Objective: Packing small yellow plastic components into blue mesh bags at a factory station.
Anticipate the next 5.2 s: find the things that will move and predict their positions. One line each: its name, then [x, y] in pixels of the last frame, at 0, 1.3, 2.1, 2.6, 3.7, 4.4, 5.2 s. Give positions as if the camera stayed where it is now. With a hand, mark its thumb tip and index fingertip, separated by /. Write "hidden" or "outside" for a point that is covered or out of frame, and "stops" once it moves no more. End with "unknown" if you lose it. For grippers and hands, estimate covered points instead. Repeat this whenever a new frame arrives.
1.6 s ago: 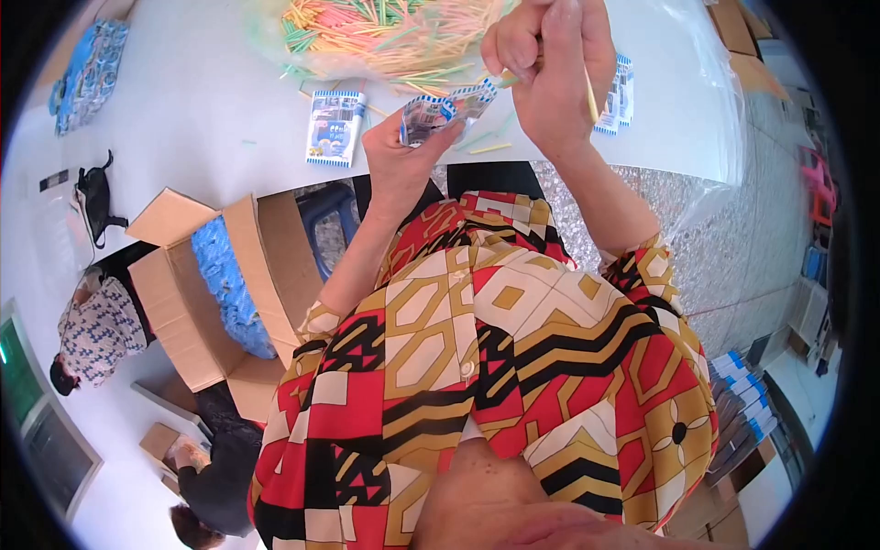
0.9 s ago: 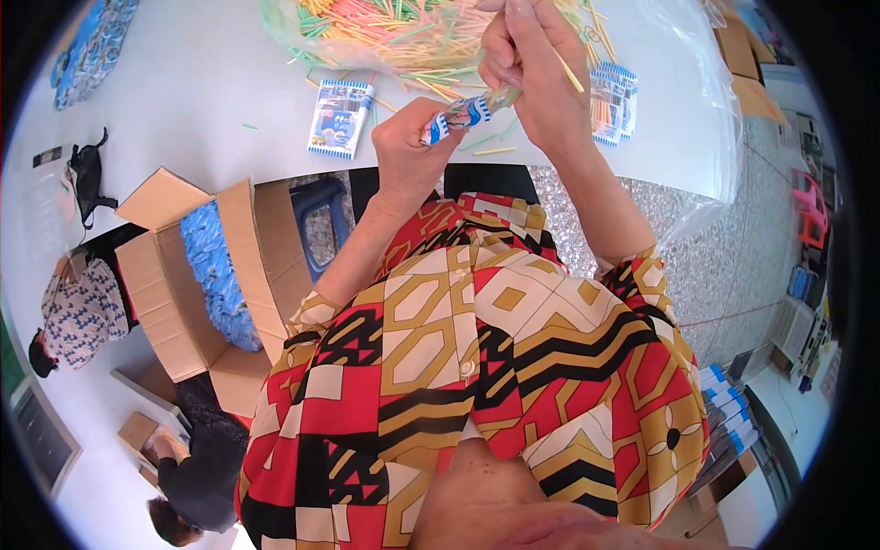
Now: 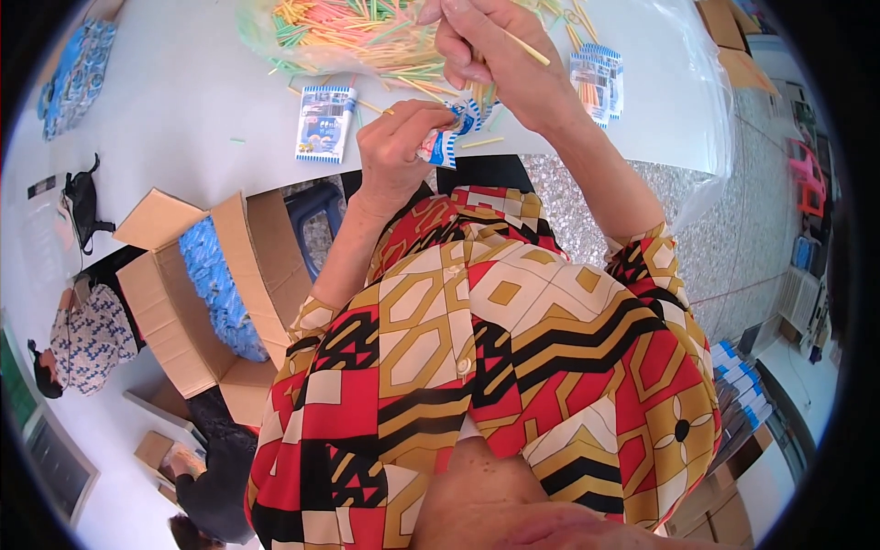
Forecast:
blue and white plastic packet: [467, 117] [439, 56] [428, 50] [427, 47] [589, 108] [580, 78] [580, 78]
blue and white plastic packet: [437, 147] [401, 69] [403, 70] [392, 64] [412, 73] [438, 91] [436, 100]
small bunch of colored plastic sticks: [483, 91] [455, 20] hidden hidden hidden hidden hidden
left hand: [447, 131]/[445, 120] [440, 76]/[439, 63] [439, 71]/[439, 57] [435, 70]/[436, 56] [417, 68]/[431, 67] [449, 90]/[448, 87] [437, 103]/[437, 93]
right hand: outside/[425, 17] outside/[398, 8] [420, 24]/[406, 7] outside [609, 94]/[605, 89] [568, 87]/[568, 58] [446, 86]/[438, 64]

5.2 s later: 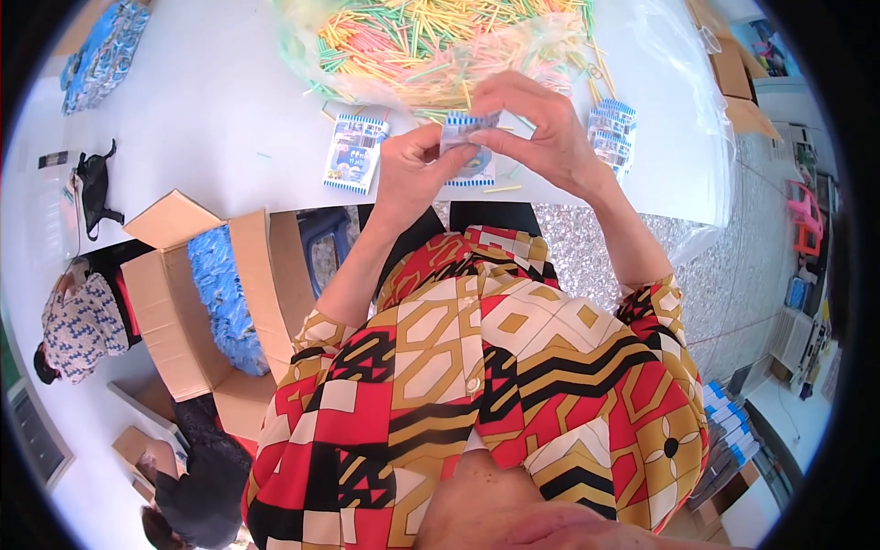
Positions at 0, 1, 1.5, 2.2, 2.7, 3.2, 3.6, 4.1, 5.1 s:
blue and white plastic packet: [469, 148] [451, 130] [424, 130] [408, 134] [413, 137] [408, 138] [407, 137] [403, 144] [434, 133]
small bunch of green and yellow sticks: hidden hidden hidden hidden hidden hidden outside outside [452, 60]
left hand: [467, 151]/[468, 140] [451, 146]/[448, 137] [424, 130]/[419, 128] [409, 140]/[405, 133] [414, 141]/[411, 136] [409, 142]/[407, 136] [409, 141]/[408, 131] [402, 146]/[399, 137] [435, 130]/[429, 130]
right hand: [481, 138]/[477, 116] [467, 138]/[459, 126] [458, 20]/[452, 12] [421, 3]/outside [413, 0]/outside [414, 0]/outside outside outside [445, 71]/[443, 73]

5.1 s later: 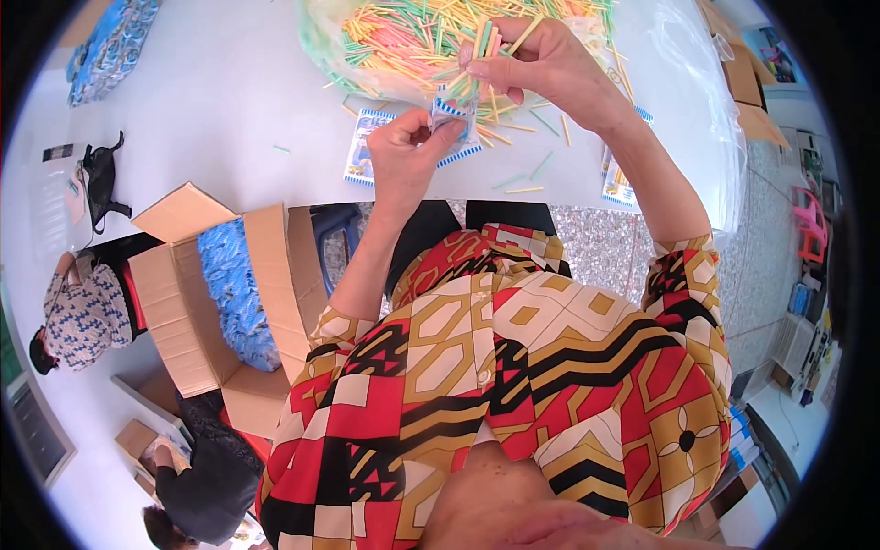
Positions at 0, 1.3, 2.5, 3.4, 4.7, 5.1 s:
blue and white plastic packet: [455, 128] [462, 111] [462, 96] [475, 93] [627, 173] [627, 181]
left hand: [457, 126]/[450, 125] [463, 108]/[460, 104] [463, 99]/[461, 93] [436, 96]/[436, 88] [603, 175]/[589, 151] [601, 154]/[588, 147]
right hand: [473, 68]/[470, 69] [474, 24]/[441, 32] [495, 52]/[486, 46] [513, 78]/[506, 70] [632, 162]/[634, 156] [629, 171]/[630, 164]

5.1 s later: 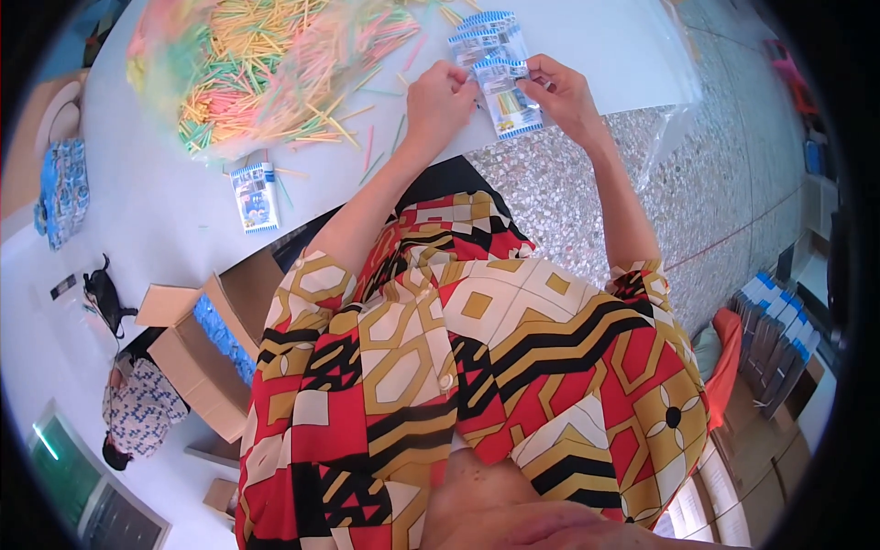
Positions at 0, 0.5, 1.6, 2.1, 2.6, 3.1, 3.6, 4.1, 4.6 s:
blue and white plastic packet: [507, 98] [510, 63] [487, 71] stops
bunch of empty blue and white packets: [254, 194] [254, 194] [259, 187] [256, 191] [251, 194] [248, 215] [247, 208] [239, 213] [249, 211]
left hand: [473, 83]/[459, 82] [483, 44]/[463, 37] [280, 191]/[244, 193] [279, 190]/[245, 194] [273, 194]/[237, 191] [253, 203]/[267, 181] [257, 198]/[262, 180] [267, 200]/[254, 179] [265, 197]/[267, 177]
right hand: [517, 84]/[517, 75] [524, 55]/[530, 43] [267, 178]/[253, 158] [268, 181]/[255, 174] [265, 186]/[252, 181] [242, 193]/[239, 189] [244, 194]/[244, 186] [239, 192]/[226, 185] [247, 187]/[245, 177]

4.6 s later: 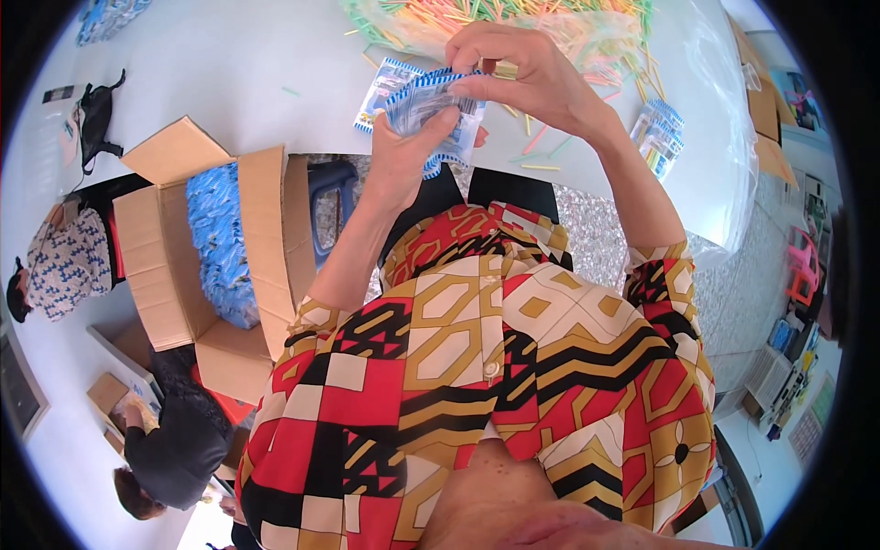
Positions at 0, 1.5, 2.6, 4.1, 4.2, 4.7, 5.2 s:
bunch of empty blue and white packets: [432, 110] [423, 114] [421, 93] [437, 91] [462, 83] [450, 85] [461, 92]
small bunch of pink and yellow sticks: hidden hidden hidden outside outside [555, 30] [544, 41]
left hand: [453, 111]/[458, 93] [457, 127]/[437, 96] [452, 103]/[434, 74] [475, 101]/[465, 76] [487, 99]/[479, 76] [487, 101]/[478, 82] [492, 104]/[484, 82]
right hand: [460, 89]/[465, 79] [483, 118]/[466, 104] outside outside outside [558, 16]/[553, 18] [546, 34]/[531, 25]

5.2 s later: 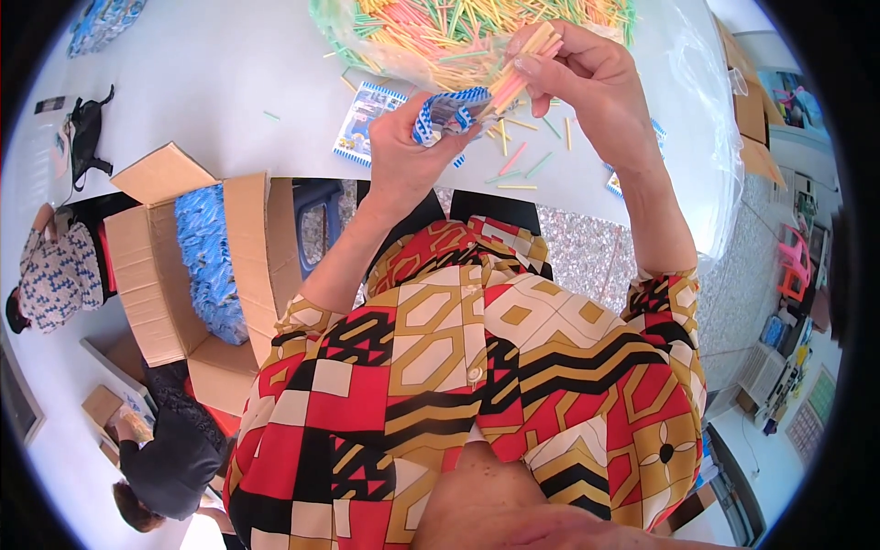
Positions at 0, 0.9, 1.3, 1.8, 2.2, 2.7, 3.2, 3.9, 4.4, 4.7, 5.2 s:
blue and white plastic packet: [470, 113] [476, 118] [481, 121] [495, 118] [503, 129] [585, 125] [620, 164] stops
bunch of empty blue and white packets: [440, 120] [447, 114] [451, 118] [443, 111] [452, 116] [425, 99] [424, 96] [415, 99] [426, 125] [417, 119] [404, 109]
small bunch of pink and yellow sticks: [521, 69] [505, 106] [511, 108] [510, 98] [514, 109] [584, 136] hidden hidden hidden hidden hidden
left hand: [471, 131]/[463, 108] [481, 136]/[473, 113] [485, 142]/[476, 115] [487, 139]/[479, 110] [493, 145]/[486, 116] [456, 110]/[461, 101] [451, 103]/[450, 88] [454, 116]/[439, 100] [452, 139]/[447, 114] [451, 140]/[445, 117] [437, 119]/[421, 93]
right hand: [523, 62]/[509, 52] [509, 112]/[501, 101] [501, 108]/[483, 77] [531, 127]/[522, 102] [528, 131]/[526, 116] [623, 122]/[621, 110] [644, 162]/[652, 152] [469, 126]/[471, 95] [479, 126]/[470, 118] [476, 141]/[466, 136] [585, 4]/outside

